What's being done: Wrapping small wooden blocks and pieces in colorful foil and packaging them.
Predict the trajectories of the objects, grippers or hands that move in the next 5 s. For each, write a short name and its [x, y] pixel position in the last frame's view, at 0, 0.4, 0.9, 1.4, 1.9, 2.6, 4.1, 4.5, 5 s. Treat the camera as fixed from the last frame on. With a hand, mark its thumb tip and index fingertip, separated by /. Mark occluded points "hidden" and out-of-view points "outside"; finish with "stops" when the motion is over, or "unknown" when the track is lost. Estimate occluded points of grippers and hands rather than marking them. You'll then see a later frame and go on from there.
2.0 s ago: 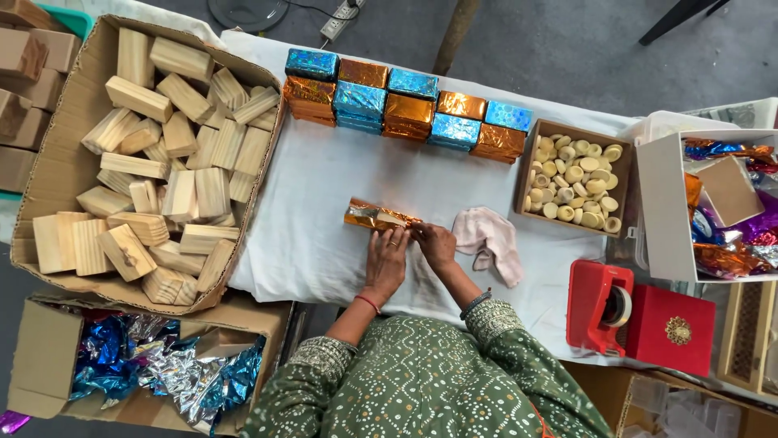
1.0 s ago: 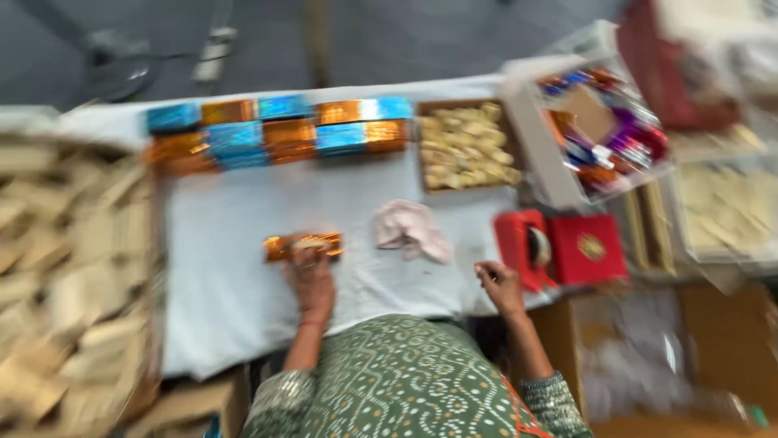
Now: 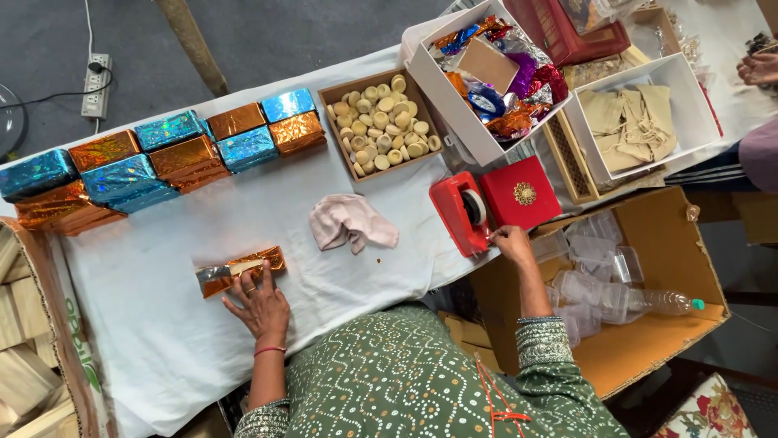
wooden block in orange foil: [241, 271] [238, 273] [247, 269] [260, 270] [264, 267] [268, 269] [263, 270] stops
left hand: [278, 292]/[266, 262] [274, 293]/[263, 262] [283, 290]/[272, 259] [290, 291]/[282, 262] [298, 291]/[289, 259] [296, 293]/[289, 261] [291, 290]/[284, 261] [261, 296]/[249, 291] [262, 277]/[263, 281]
right hand: [491, 236]/[494, 235] [501, 237]/[499, 241] [502, 249]/[502, 253] [401, 256]/[404, 259] [295, 248]/[302, 251] [296, 250]/[308, 248] [305, 264]/[313, 234] [298, 264]/[301, 237] [268, 275]/[260, 262]

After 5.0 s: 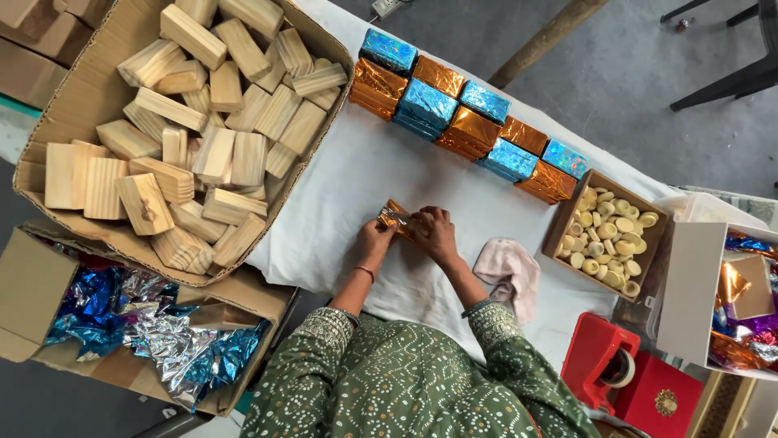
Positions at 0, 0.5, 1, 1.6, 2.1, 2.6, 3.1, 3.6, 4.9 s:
wooden block in orange foil: [404, 223] [411, 223] [412, 224] [414, 224] stops
left hand: [398, 223]/[393, 226] [390, 209]/[380, 190] [391, 219]/[397, 215] [409, 207]/[387, 202] [399, 208]/[390, 206] [407, 221]/[394, 191] [397, 214]/[399, 199] [399, 218]/[400, 201] [395, 204]/[400, 203]

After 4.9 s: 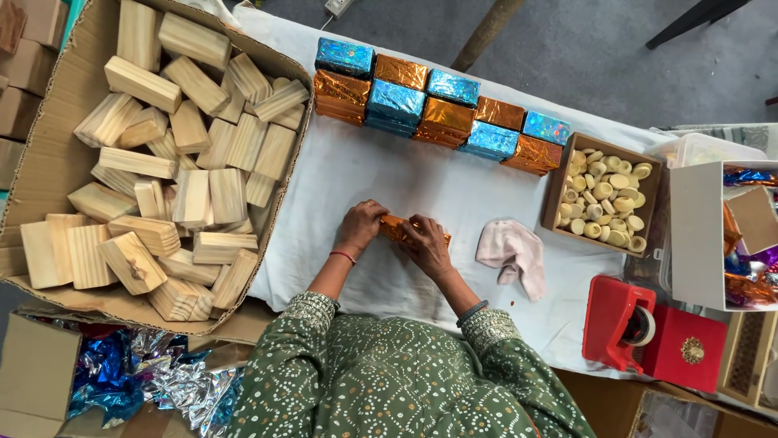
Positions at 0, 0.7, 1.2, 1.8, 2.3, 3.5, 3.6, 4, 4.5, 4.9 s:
left hand: [382, 216]/[387, 214] [388, 224]/[385, 204] [386, 223]/[385, 216] [387, 223]/[389, 220] [388, 225]/[393, 222] [403, 227]/[405, 224] [403, 227]/[404, 221] [398, 222]/[399, 215] [406, 242]/[410, 206] [408, 241]/[412, 218]
right hand: [400, 246]/[401, 221] [399, 245]/[399, 224] [398, 240]/[401, 226] [393, 230]/[402, 221] [410, 248]/[423, 224] [415, 235]/[418, 221] [418, 235]/[420, 226] stops

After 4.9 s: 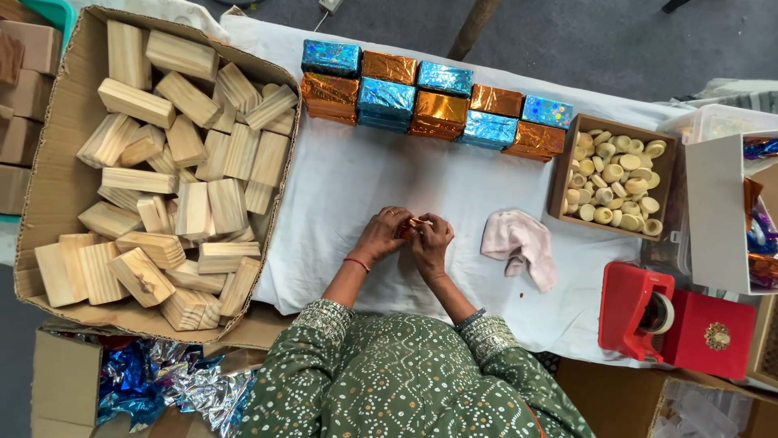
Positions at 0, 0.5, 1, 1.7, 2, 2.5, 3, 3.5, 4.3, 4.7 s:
left hand: [407, 239]/[409, 216] [403, 245]/[406, 217] [395, 247]/[394, 219] [407, 233]/[400, 206] [391, 246]/[390, 232] [396, 235]/[394, 233] [399, 232]/[399, 223] [409, 233]/[416, 211] [404, 219]/[413, 204] [405, 232]/[411, 216]
right hand: [412, 231]/[414, 226] [417, 231]/[420, 227] [417, 229]/[421, 224] [418, 227]/[422, 221] [417, 227]/[422, 223] [417, 226]/[422, 225] [416, 226]/[422, 223] [422, 223]/[425, 222] [424, 247]/[415, 229] [423, 250]/[415, 234]

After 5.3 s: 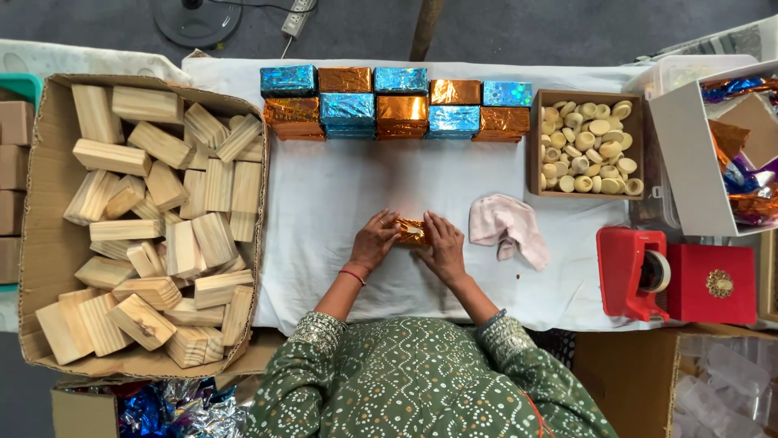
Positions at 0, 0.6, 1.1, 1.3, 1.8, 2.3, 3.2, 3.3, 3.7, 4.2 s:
wooden block in orange foil: [411, 232] [424, 224] [417, 226] [415, 226] [394, 228] [394, 224] [396, 222] [396, 221] [400, 223] [416, 226]
left hand: [399, 237]/[400, 230] [413, 232]/[412, 223] [405, 233]/[407, 224] [402, 232]/[404, 223] [381, 234]/[382, 224] [382, 229]/[383, 220] [385, 228]/[386, 218] [384, 228]/[386, 218] [390, 227]/[392, 217] [404, 231]/[405, 221]
right hand: [415, 248]/[426, 214] [424, 244]/[416, 225] [424, 244]/[412, 226] [437, 256]/[435, 235] [632, 304]/[636, 303] [612, 292]/[614, 290] [617, 308]/[613, 313] [614, 308]/[610, 311] [613, 304]/[610, 304] [538, 284]/[538, 285]

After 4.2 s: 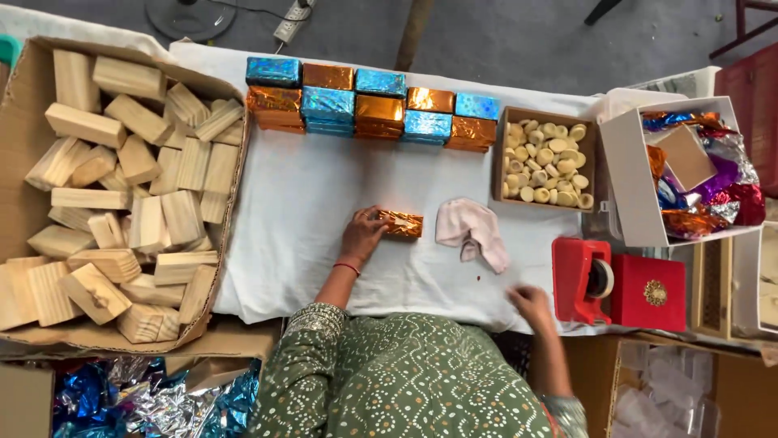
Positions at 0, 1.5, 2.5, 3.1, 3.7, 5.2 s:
wooden block in orange foil: [399, 225] [408, 224] [407, 224] [400, 220] [400, 223] [431, 233]
left hand: [387, 228]/[389, 219] [395, 229]/[396, 218] [386, 223]/[387, 211] [361, 213]/[363, 205] [377, 210]/[377, 197] [415, 225]/[414, 221]
right hand: [509, 292]/[510, 294] [411, 228]/[431, 227] [422, 224]/[428, 219] [427, 238]/[433, 228] [415, 230]/[422, 217] [456, 237]/[450, 239]

